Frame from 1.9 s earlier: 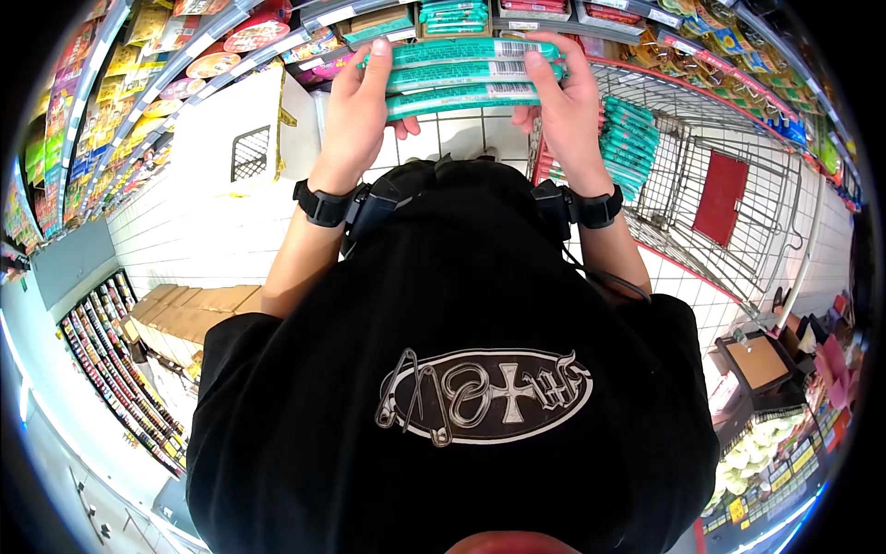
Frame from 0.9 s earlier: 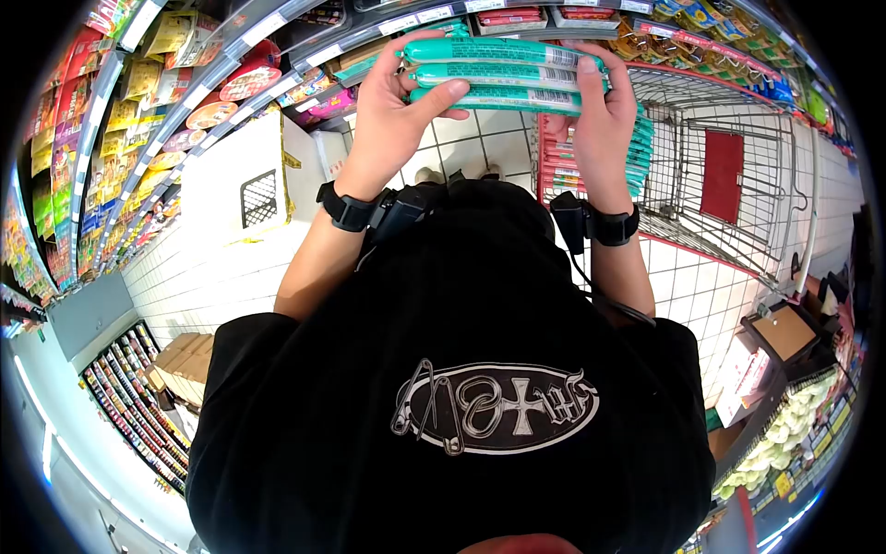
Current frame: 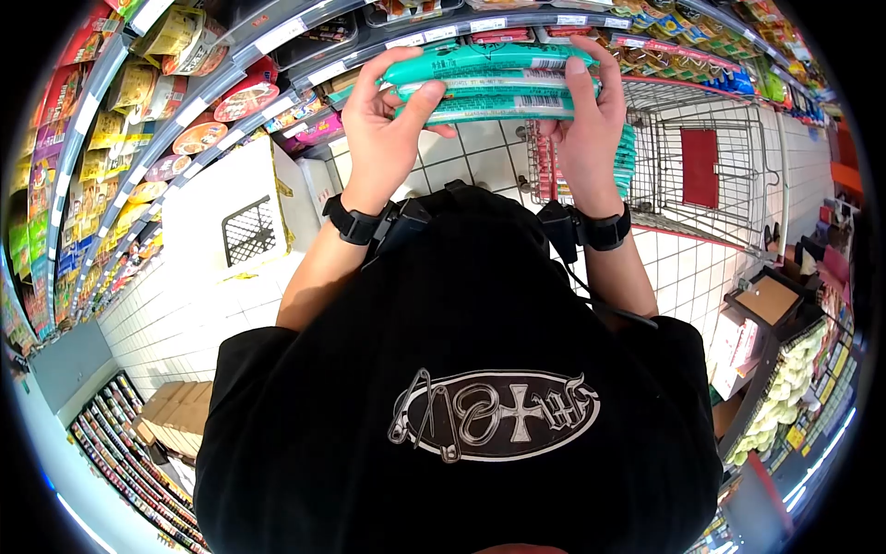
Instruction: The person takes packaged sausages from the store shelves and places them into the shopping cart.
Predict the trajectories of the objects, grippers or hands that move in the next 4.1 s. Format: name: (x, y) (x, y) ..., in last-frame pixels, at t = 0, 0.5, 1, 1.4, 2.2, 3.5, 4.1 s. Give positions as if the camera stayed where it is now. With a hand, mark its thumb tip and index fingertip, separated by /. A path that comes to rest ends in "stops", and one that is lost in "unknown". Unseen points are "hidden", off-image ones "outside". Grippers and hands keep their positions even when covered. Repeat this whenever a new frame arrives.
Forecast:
bunch of teal-wrapped sausages: (485, 83) (424, 96) (369, 139) (390, 149) (596, 178) (634, 175) (599, 152)
left hand: (435, 80)/(420, 46) (370, 97)/(361, 70) (321, 129)/(325, 120) (342, 143)/(337, 126) (560, 165)/(544, 141) (598, 144)/(593, 141) (561, 107)/(556, 129)
right hand: (576, 59)/(569, 41) (500, 58)/(499, 55) (429, 87)/(430, 103) (456, 97)/(456, 104) (660, 155)/(638, 143) (685, 161)/(668, 145) (644, 139)/(631, 141)

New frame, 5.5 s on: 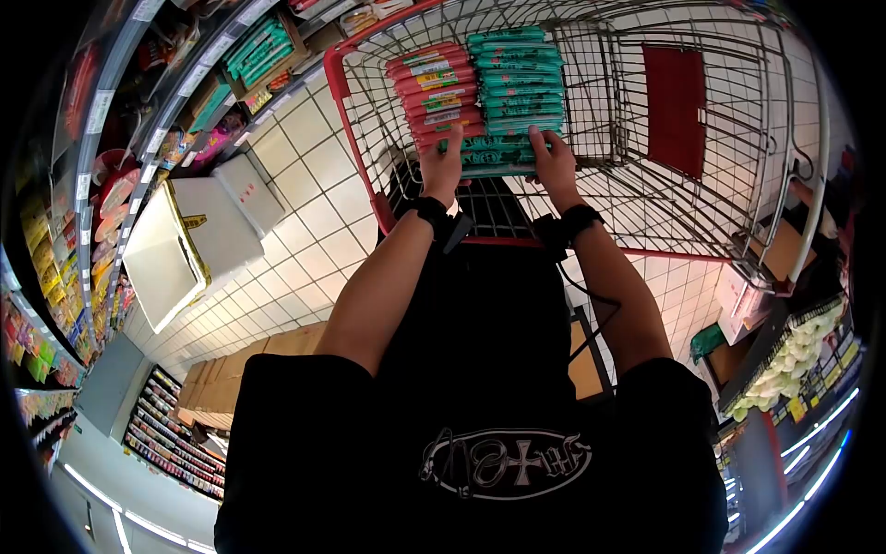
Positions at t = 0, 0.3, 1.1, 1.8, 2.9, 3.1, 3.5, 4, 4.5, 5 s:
bunch of teal-wrapped sausages: (496, 154) (507, 130) (524, 151) (528, 151) (526, 145) stops
left hand: (457, 121)/(461, 141) (470, 106)/(470, 118) (499, 126)/(489, 138) (508, 134)/(499, 135) (504, 141)/(489, 136) (503, 145)/(488, 137) (501, 147)/(492, 137) (496, 147)/(484, 137) (500, 146)/(482, 137) (470, 114)/(466, 108)
right hand: (528, 123)/(527, 136) (533, 97)/(536, 103) (544, 134)/(547, 136) (544, 141)/(557, 131) (549, 139)/(562, 125) (550, 142)/(563, 126) (551, 152)/(563, 133) (551, 150)/(563, 134) (554, 146)/(565, 134) (572, 125)/(575, 120)

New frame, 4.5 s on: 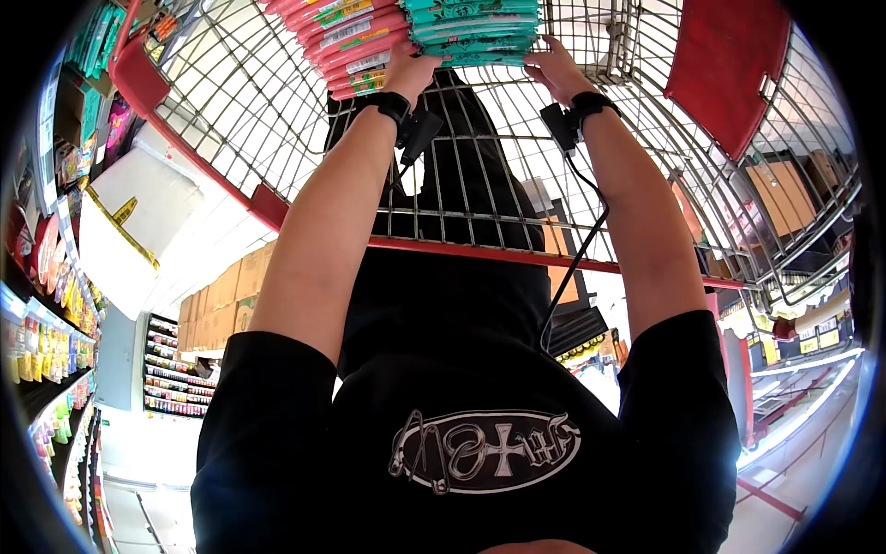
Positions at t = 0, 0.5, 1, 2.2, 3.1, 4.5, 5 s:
left hand: (440, 56)/(416, 42) (363, 42)/(365, 26) (159, 268)/(159, 233) (140, 239)/(137, 225) (116, 88)/(108, 75) unknown
right hand: (524, 54)/(542, 34) (553, 32)/(559, 21) (457, 28)/outside (146, 174)/(148, 164) (112, 57)/(111, 39) unknown

